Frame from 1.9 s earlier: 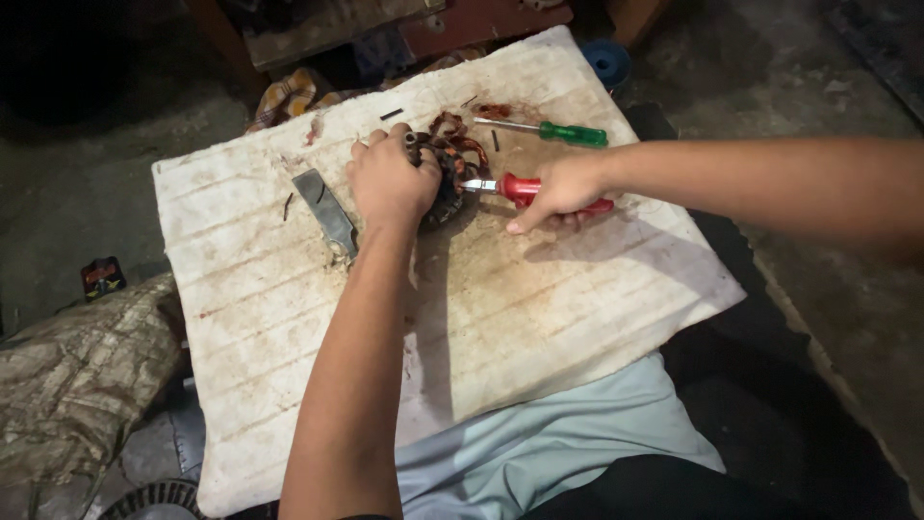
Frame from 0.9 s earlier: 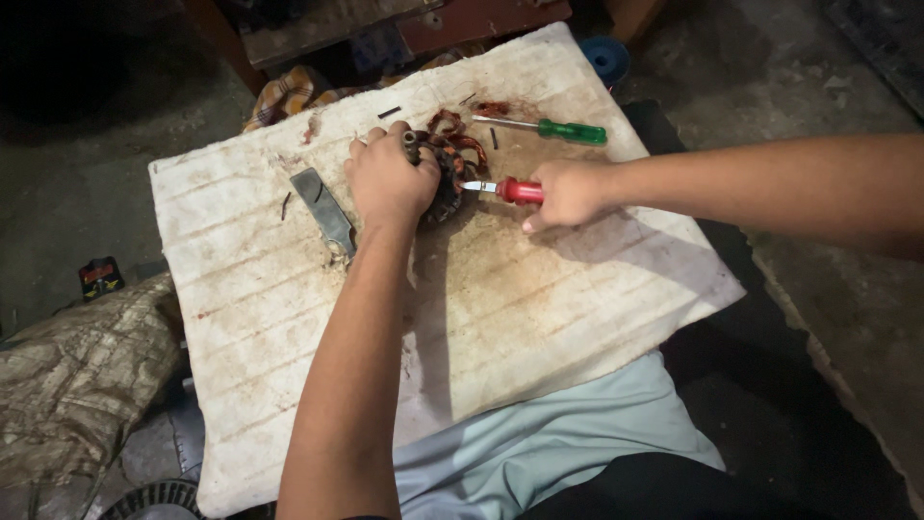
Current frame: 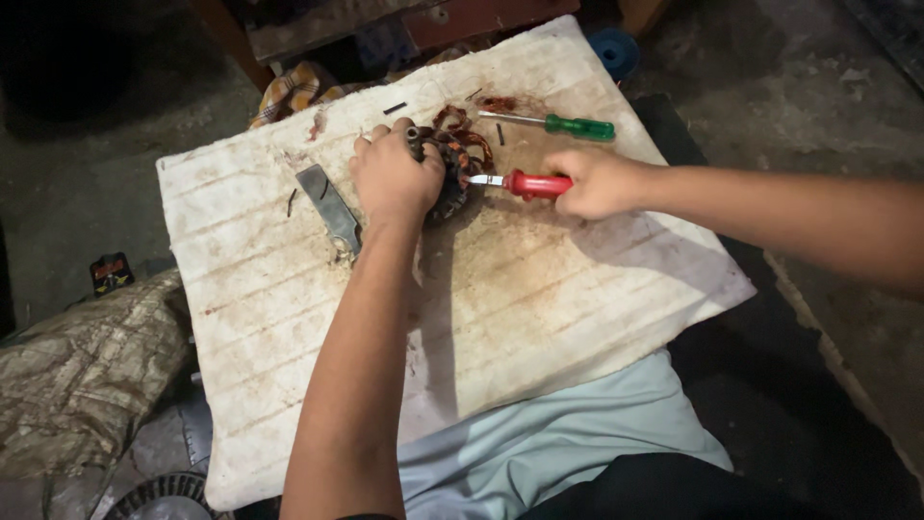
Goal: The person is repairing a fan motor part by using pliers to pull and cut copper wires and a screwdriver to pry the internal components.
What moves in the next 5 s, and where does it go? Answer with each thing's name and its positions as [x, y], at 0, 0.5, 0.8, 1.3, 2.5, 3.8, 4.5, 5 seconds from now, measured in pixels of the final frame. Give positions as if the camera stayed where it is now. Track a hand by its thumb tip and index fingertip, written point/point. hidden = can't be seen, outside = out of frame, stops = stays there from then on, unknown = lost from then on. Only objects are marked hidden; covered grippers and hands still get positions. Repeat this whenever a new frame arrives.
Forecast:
right hand: [558, 206]/[543, 176] [551, 204]/[528, 208] [543, 196]/[525, 203] [520, 224]/[572, 211] [547, 225]/[528, 216] [529, 209]/[558, 210] [560, 204]/[538, 169] [538, 205]/[521, 198]

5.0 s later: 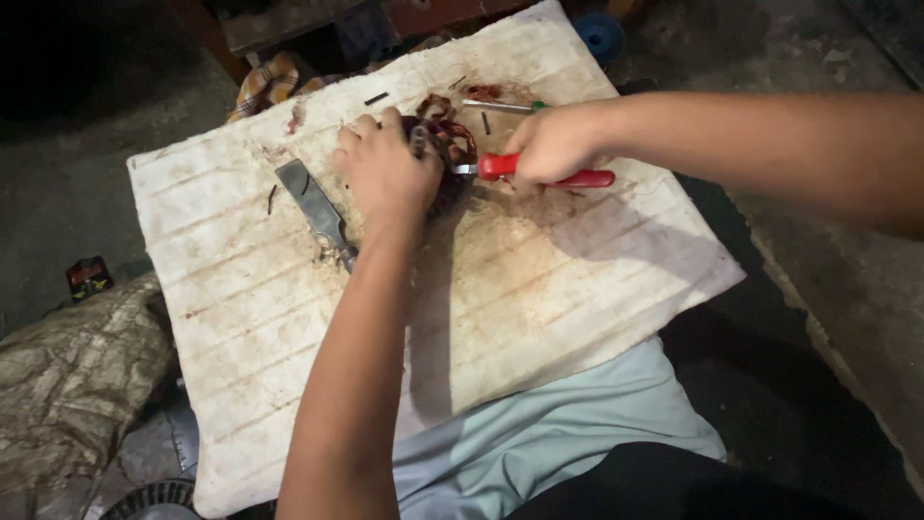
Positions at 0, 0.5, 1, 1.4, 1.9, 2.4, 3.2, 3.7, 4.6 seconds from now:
left hand: [425, 144]/[393, 124] [416, 141]/[386, 127] stops
right hand: [526, 194]/[508, 187] [518, 197]/[559, 174] [531, 209]/[548, 184] [535, 199]/[543, 180] [528, 209]/[535, 193] [548, 196]/[528, 183] [540, 188]/[534, 177] [518, 206]/[559, 200] [518, 219]/[538, 189]

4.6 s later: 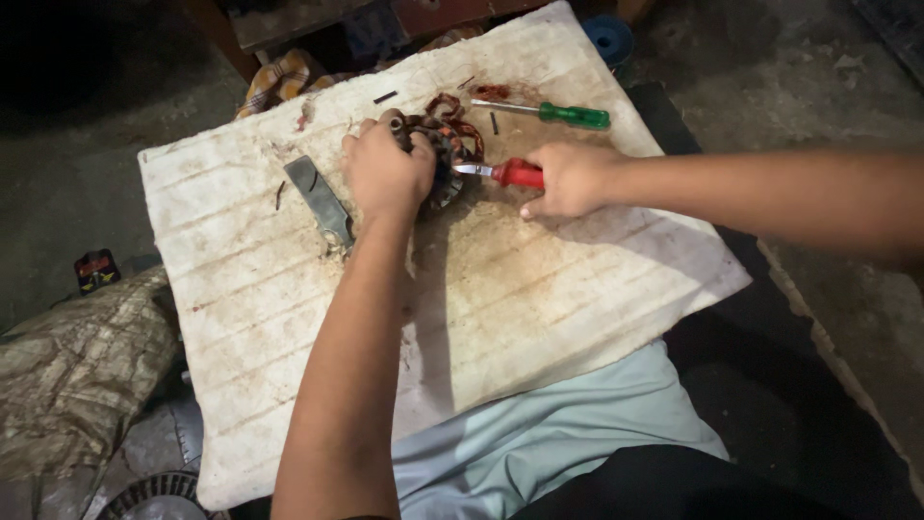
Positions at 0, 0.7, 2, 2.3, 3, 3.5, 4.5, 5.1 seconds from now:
right hand: [524, 218]/[545, 189] [553, 206]/[527, 207] [543, 194]/[533, 190] [534, 199]/[508, 185] [549, 206]/[530, 200] [511, 209]/[518, 185] [565, 195]/[524, 194] [515, 169]/[491, 141]

